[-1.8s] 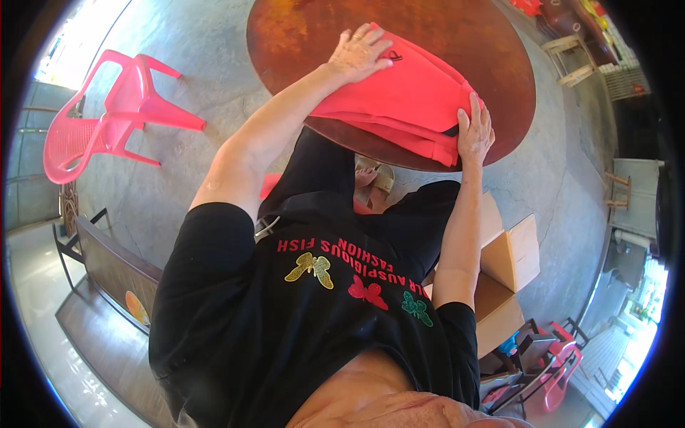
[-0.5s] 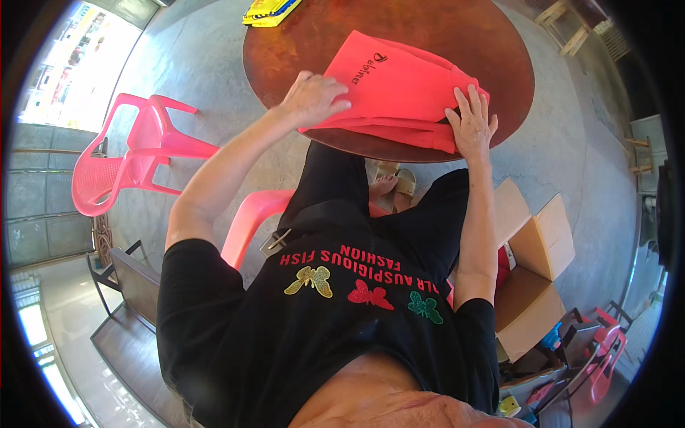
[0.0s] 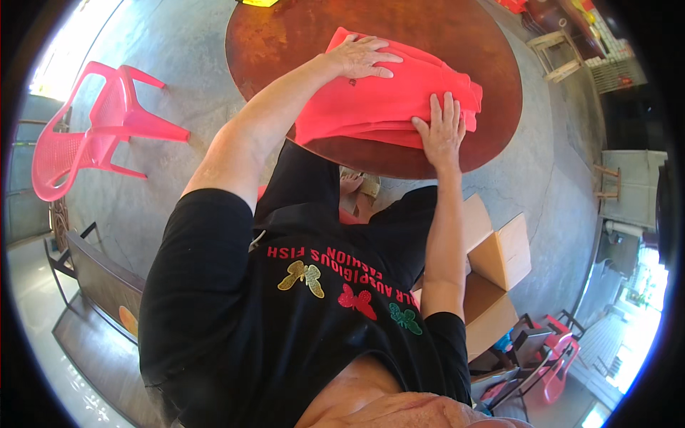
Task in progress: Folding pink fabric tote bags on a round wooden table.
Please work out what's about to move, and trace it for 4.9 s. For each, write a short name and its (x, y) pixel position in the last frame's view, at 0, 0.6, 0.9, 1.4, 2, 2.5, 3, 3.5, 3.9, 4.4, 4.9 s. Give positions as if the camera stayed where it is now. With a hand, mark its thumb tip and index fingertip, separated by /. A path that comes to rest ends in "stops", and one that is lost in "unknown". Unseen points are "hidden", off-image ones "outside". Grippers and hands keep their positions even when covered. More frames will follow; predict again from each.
pink fabric garment with black lettering: (385, 96) (395, 87) (384, 128) (385, 132) (383, 127) (380, 128) (382, 126) (389, 122) (393, 123) (392, 120) (397, 117)
left hand: (387, 79)/(397, 62) (342, 151)/(345, 103) (322, 198)/(335, 162) (406, 76)/(403, 55) (389, 50)/(380, 36) (406, 101)/(402, 75) (404, 100)/(402, 69) (409, 99)/(407, 70) (408, 98)/(409, 70) (407, 91)/(411, 65) (356, 132)/(371, 105)
right hand: (413, 118)/(434, 95) (430, 66)/(421, 49) (422, 101)/(411, 82) (397, 162)/(422, 137) (398, 161)/(421, 134) (397, 145)/(418, 116) (384, 146)/(404, 118) (368, 151)/(386, 120) (332, 164)/(349, 127) (335, 178)/(335, 150) (444, 145)/(446, 126)

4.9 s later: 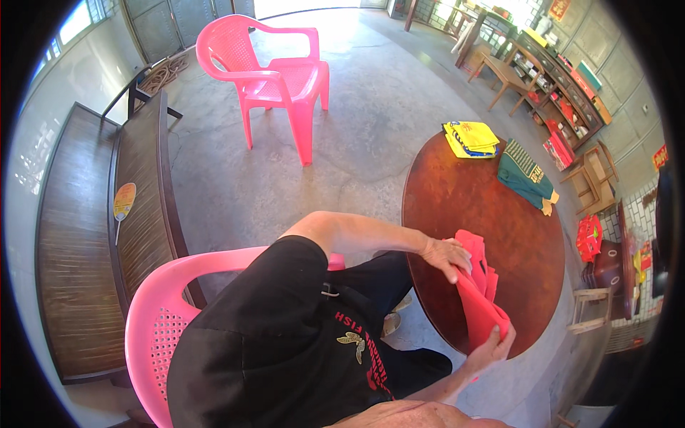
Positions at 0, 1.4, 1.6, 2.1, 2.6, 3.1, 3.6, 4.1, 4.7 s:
pink fabric garment with black lettering: (479, 295) (455, 291) (454, 285) (451, 291) (464, 286) (473, 283) (475, 283) (481, 286) (479, 279)
left hand: (450, 286)/(466, 276) (459, 276)/(473, 256) (455, 275)/(468, 254) (463, 285)/(472, 255) (478, 277)/(488, 254) (470, 301)/(481, 282) (476, 286)/(492, 277) (472, 292)/(490, 280) (459, 272)/(473, 245)
right hand: (494, 327)/(502, 317) (487, 298)/(499, 295) (490, 293)/(504, 290) (484, 282)/(493, 272) (502, 295)/(512, 290) (491, 302)/(502, 293) (499, 285)/(510, 280) (462, 311)/(484, 307) (478, 308)/(497, 303)

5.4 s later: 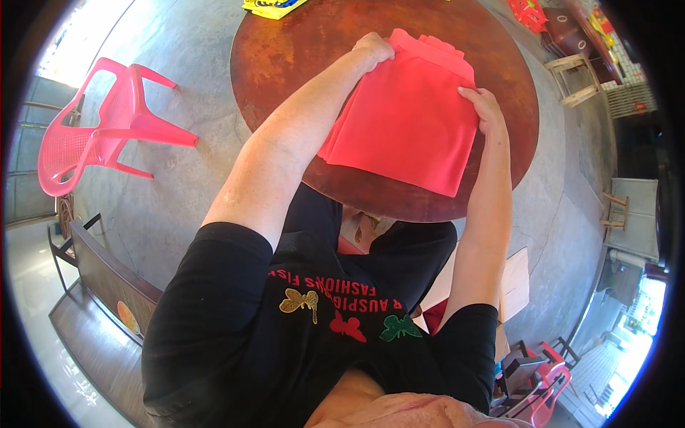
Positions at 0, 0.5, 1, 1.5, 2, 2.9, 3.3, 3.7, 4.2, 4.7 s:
pink fabric garment with black lettering: (407, 116) (432, 137) (385, 207) (381, 211) (382, 208) (390, 191) (430, 114) (412, 105) (410, 110) (419, 105)
left hand: (394, 58)/(385, 50) (409, 115)/(422, 86) (321, 286)/(330, 282) (322, 288)/(334, 279) (323, 288)/(334, 280) (340, 234)/(355, 208) (422, 18)/(428, 11) (403, 35)/(392, 29) (398, 56)/(398, 29) (394, 150)/(403, 122)
right hand: (462, 92)/(463, 91) (504, 167)/(507, 147) (412, 296)/(408, 290) (408, 293)/(409, 283) (407, 296)/(407, 285) (454, 263)/(456, 251) (523, 93)/(518, 83) (467, 77)/(475, 81) (464, 85)/(483, 80) (426, 153)/(439, 132)

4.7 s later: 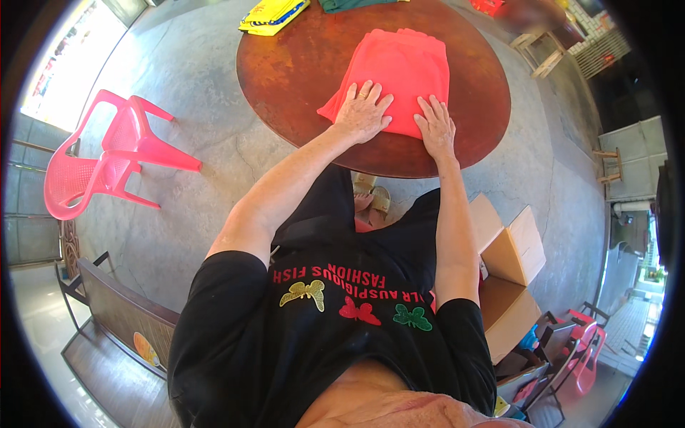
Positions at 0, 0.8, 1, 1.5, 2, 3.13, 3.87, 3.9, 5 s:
pink fabric garment with black lettering: (398, 79) (380, 99) (386, 101) (387, 100) (379, 97) (391, 125) stops
left hand: (386, 119)/(389, 96) (352, 109)/(344, 85) (355, 109)/(349, 85) (349, 102)/(350, 79) (395, 118)/(387, 90) (351, 167)/(368, 140) (364, 123)/(360, 117) (364, 129)/(363, 121) (352, 69)/(342, 69)
right hand: (413, 117)/(419, 99) (402, 124)/(410, 106) (404, 128)/(417, 111) (393, 135)/(409, 120) (405, 113)/(415, 94) (441, 175)/(437, 142) (436, 165)/(437, 137) (436, 164)/(437, 138) (424, 69)/(435, 74)

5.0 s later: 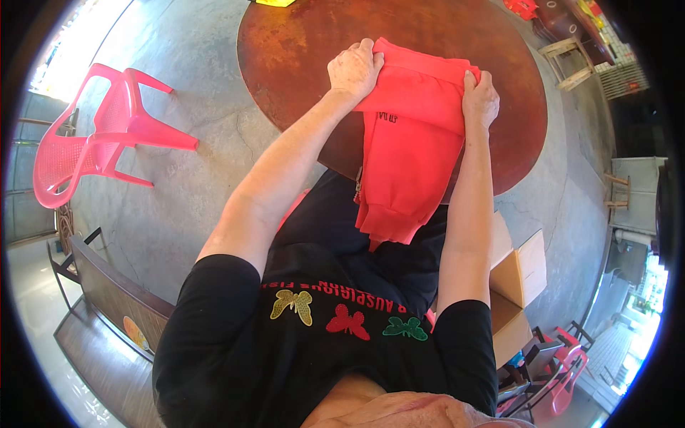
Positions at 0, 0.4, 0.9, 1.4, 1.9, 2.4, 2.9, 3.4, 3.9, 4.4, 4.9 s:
left hand: (380, 56)/(367, 54) (379, 50)/(371, 34) (402, 80)/(399, 56) (396, 74)/(391, 54) (426, 83)/(430, 59) (393, 74)/(381, 45) (376, 92)/(365, 51) (380, 126)/(352, 89) (392, 128)/(385, 83) (401, 132)/(412, 81) (405, 109)/(408, 43)
right hand: (466, 69)/(477, 77) (471, 69)/(483, 68) (404, 81)/(409, 59) (456, 85)/(465, 70) (427, 89)/(434, 62) (461, 92)/(466, 75) (457, 130)/(476, 101) (439, 146)/(448, 106) (439, 149)/(448, 102) (441, 156)/(448, 105) (474, 129)/(482, 99)

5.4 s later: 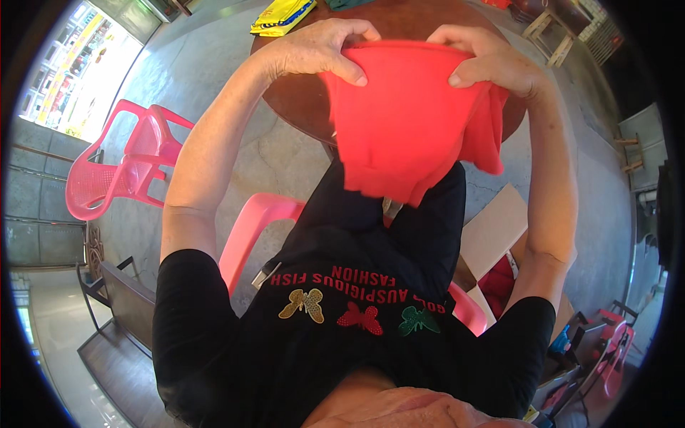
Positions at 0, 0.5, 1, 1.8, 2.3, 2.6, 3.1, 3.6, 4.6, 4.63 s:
pink fabric garment with black lettering: (409, 118) (405, 96) (402, 95) (392, 93) (391, 89) (393, 99) (388, 100) (394, 93) stops
left hand: (364, 83)/(377, 43) (371, 58)/(373, 51) (371, 57)/(376, 47) (391, 88)/(381, 61) (370, 62)/(356, 44) (400, 67)/(399, 47) (394, 73)/(385, 52) (392, 70)/(395, 45) (344, 74)/(374, 61) (346, 73)/(376, 61)
right hand: (455, 81)/(432, 55) (431, 79)/(432, 67) (436, 67)/(436, 56) (393, 85)/(411, 58) (410, 77)/(442, 60) (393, 76)/(400, 53) (408, 74)/(428, 60) (416, 82)/(431, 54) (438, 86)/(418, 59) (436, 85)/(416, 59)

